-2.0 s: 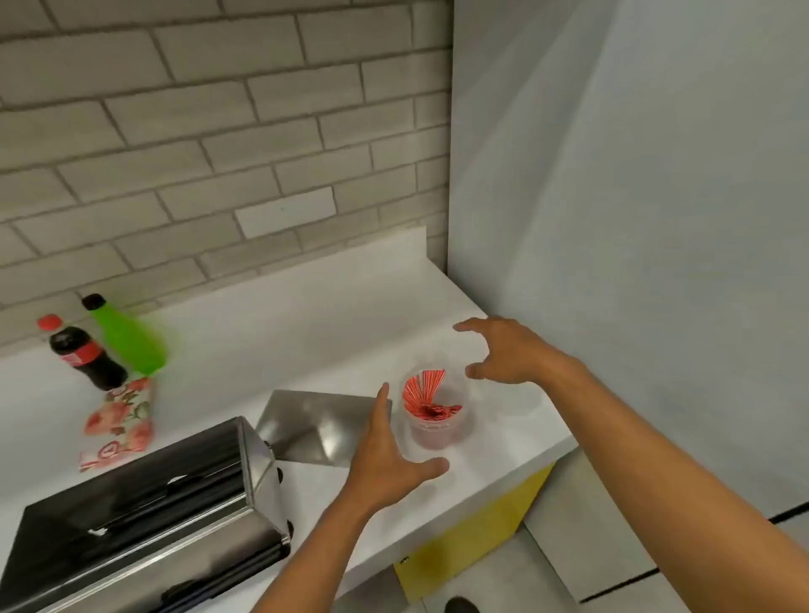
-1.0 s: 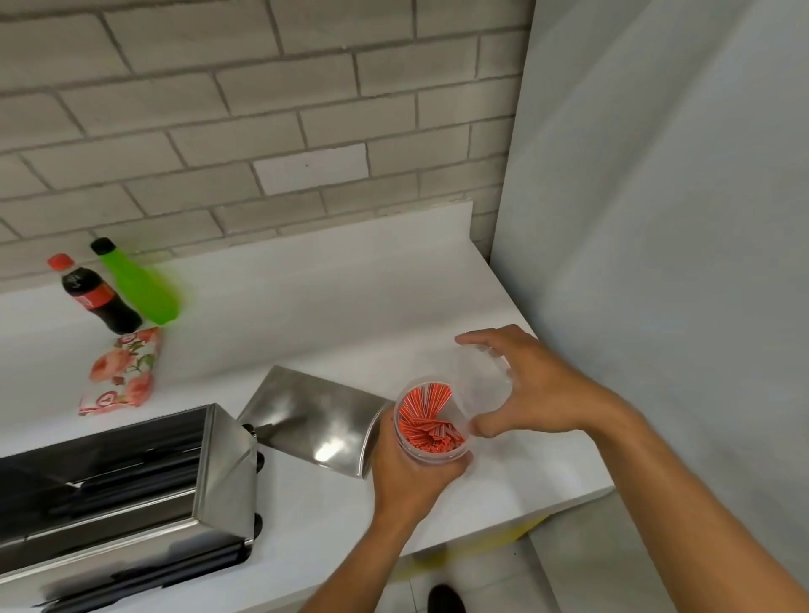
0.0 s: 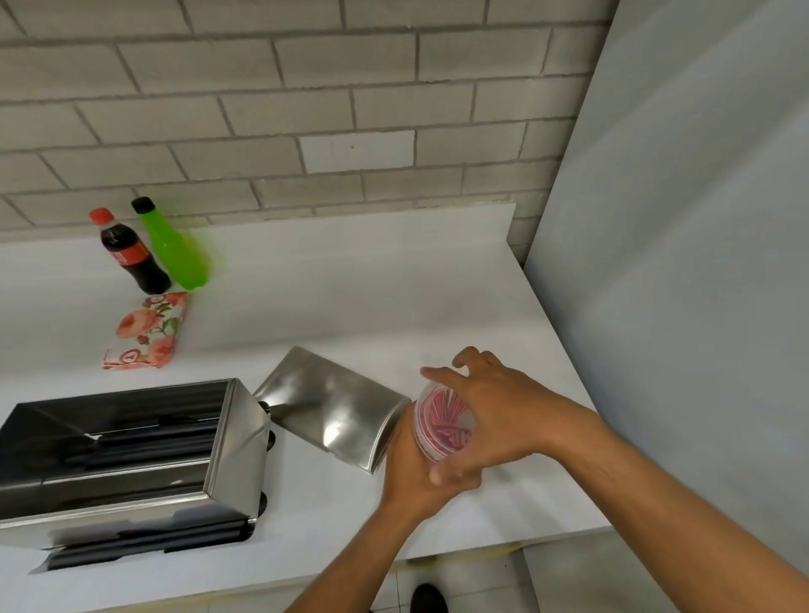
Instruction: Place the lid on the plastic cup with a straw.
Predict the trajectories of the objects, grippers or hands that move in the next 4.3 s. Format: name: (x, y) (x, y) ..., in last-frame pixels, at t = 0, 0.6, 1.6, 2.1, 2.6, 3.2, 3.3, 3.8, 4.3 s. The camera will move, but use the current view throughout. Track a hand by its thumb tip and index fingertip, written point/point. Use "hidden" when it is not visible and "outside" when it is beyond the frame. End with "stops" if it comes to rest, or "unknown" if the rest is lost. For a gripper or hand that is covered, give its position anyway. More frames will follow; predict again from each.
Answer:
clear plastic cup of red straws: (441, 427) (442, 435) (445, 435) (446, 432) (444, 433) (441, 434) (441, 432) (438, 431) (440, 392)
clear round plastic lid: (446, 418) (446, 428) (449, 427) (449, 424) (448, 423) (446, 425) (445, 424) (443, 423) (448, 383)
left hand: (480, 465)/(447, 403) (478, 465)/(450, 405) (483, 473)/(448, 404) (488, 462)/(452, 401) (485, 466)/(451, 402) (496, 446)/(455, 391) (483, 446)/(449, 398) (477, 446)/(449, 408) (456, 468)/(410, 391)
right hand: (441, 475)/(419, 362) (465, 484)/(411, 383) (473, 486)/(419, 377) (467, 490)/(426, 372) (459, 483)/(430, 368) (427, 471)/(407, 388) (428, 465)/(411, 393) (421, 456)/(420, 390) (423, 418)/(417, 350)

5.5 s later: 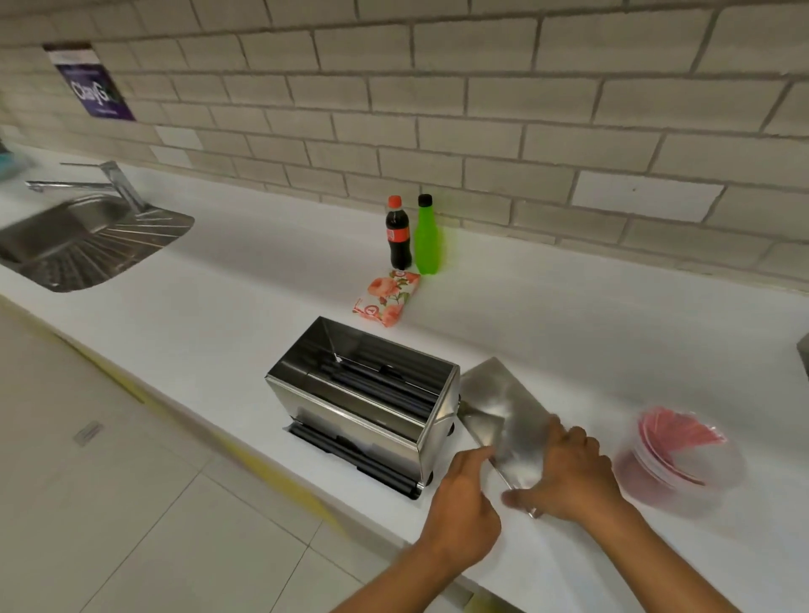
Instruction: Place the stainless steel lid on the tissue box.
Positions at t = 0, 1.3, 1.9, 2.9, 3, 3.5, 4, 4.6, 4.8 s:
stainless steel rectangular lid: (508, 418) (542, 400) (498, 341) (397, 366) (396, 369) (396, 381) (399, 387) (404, 391) (406, 390)
left hand: (473, 498)/(493, 445) (522, 373)/(497, 345) (465, 305)/(421, 253) (299, 330)/(301, 326) (299, 334)/(298, 329) (296, 345)/(296, 332) (297, 351)/(295, 342) (297, 356)/(292, 345) (300, 355)/(293, 348)
right hand: (497, 497)/(556, 416) (510, 474)/(582, 404) (508, 391)/(551, 362) (433, 360)/(455, 345) (432, 360)/(449, 344) (431, 365)/(454, 352) (430, 374)/(454, 363) (428, 378)/(456, 371) (427, 379)/(458, 369)

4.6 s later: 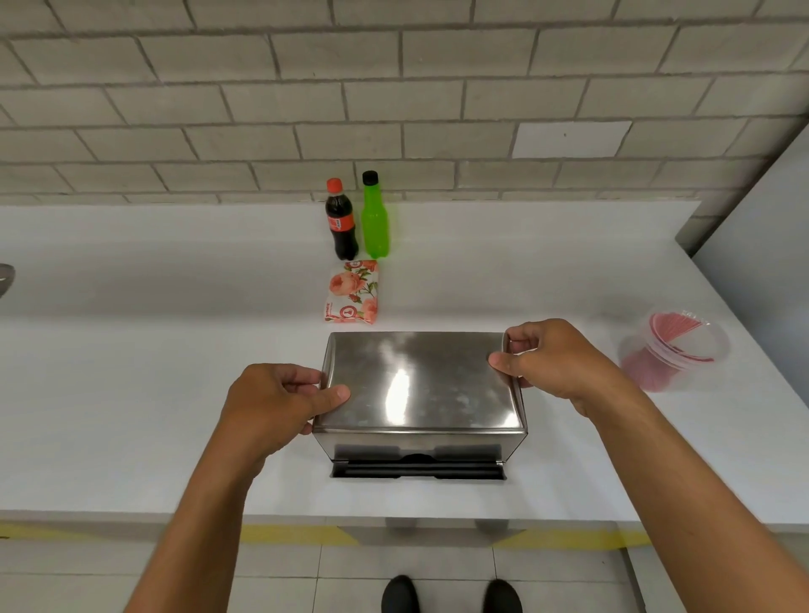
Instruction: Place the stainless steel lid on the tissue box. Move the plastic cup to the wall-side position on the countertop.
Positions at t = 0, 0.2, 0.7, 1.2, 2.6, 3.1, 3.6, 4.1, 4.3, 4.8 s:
clear plastic cup of red straws: (667, 351) (667, 351) (667, 351) (667, 351) (669, 350) (635, 300) (614, 253) (601, 240) stops
clear round plastic lid: (688, 337) (688, 337) (688, 337) (688, 337) (687, 334) (649, 284) (626, 239) (613, 227) stops
stainless steel rectangular lid: (420, 382) (420, 380) (426, 381) (413, 383) (351, 393) stops
left hand: (347, 390)/(323, 381) (349, 388)/(326, 384) (421, 391)/(369, 320) (406, 407)/(354, 336) (688, 372)/(668, 331) (642, 320)/(628, 284) (623, 278)/(606, 245) (611, 263)/(594, 234) (612, 260)/(593, 233) (605, 263)/(562, 233)
right hand: (490, 359)/(502, 343) (490, 360)/(504, 340) (462, 371)/(493, 306) (437, 440)/(449, 320) (689, 376)/(698, 324) (649, 320)/(650, 282) (625, 272)/(619, 252) (614, 253)/(606, 236) (619, 247)/(617, 226) (638, 253)/(643, 239)

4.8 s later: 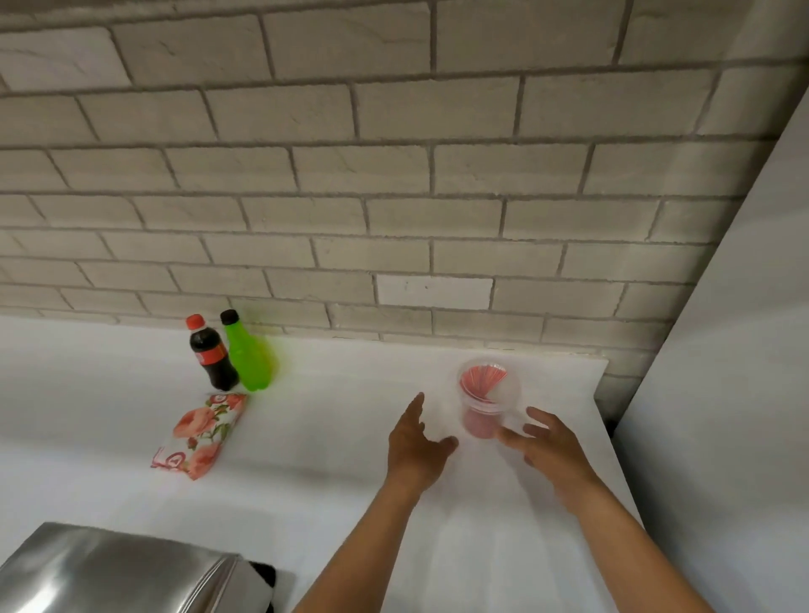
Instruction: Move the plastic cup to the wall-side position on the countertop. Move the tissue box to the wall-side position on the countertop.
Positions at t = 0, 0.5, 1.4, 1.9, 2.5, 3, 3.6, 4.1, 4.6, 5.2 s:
stainless steel rectangular lid: (107, 575) (107, 575) (197, 553) (212, 544) (317, 469) (352, 408) (367, 370) (371, 360) stops
stainless steel dispenser box: (234, 591) (234, 591) (251, 590) (265, 581) (352, 508) (370, 451) (380, 415) (384, 407) stops
left hand: (454, 440)/(417, 393) (275, 441)/(259, 394) outside outside (180, 580)/(157, 474) (267, 483)/(243, 407) (299, 426)/(277, 359) (304, 413)/(285, 348) (306, 412)/(285, 347) (306, 418)/(270, 355)
right hand: (494, 431)/(521, 407) (348, 532)/(364, 480) outside outside (303, 589)/(346, 503) (367, 479)/(398, 409) (391, 429)/(415, 365) (392, 413)/(415, 352) (394, 413)/(416, 352) (393, 424)/(419, 362)

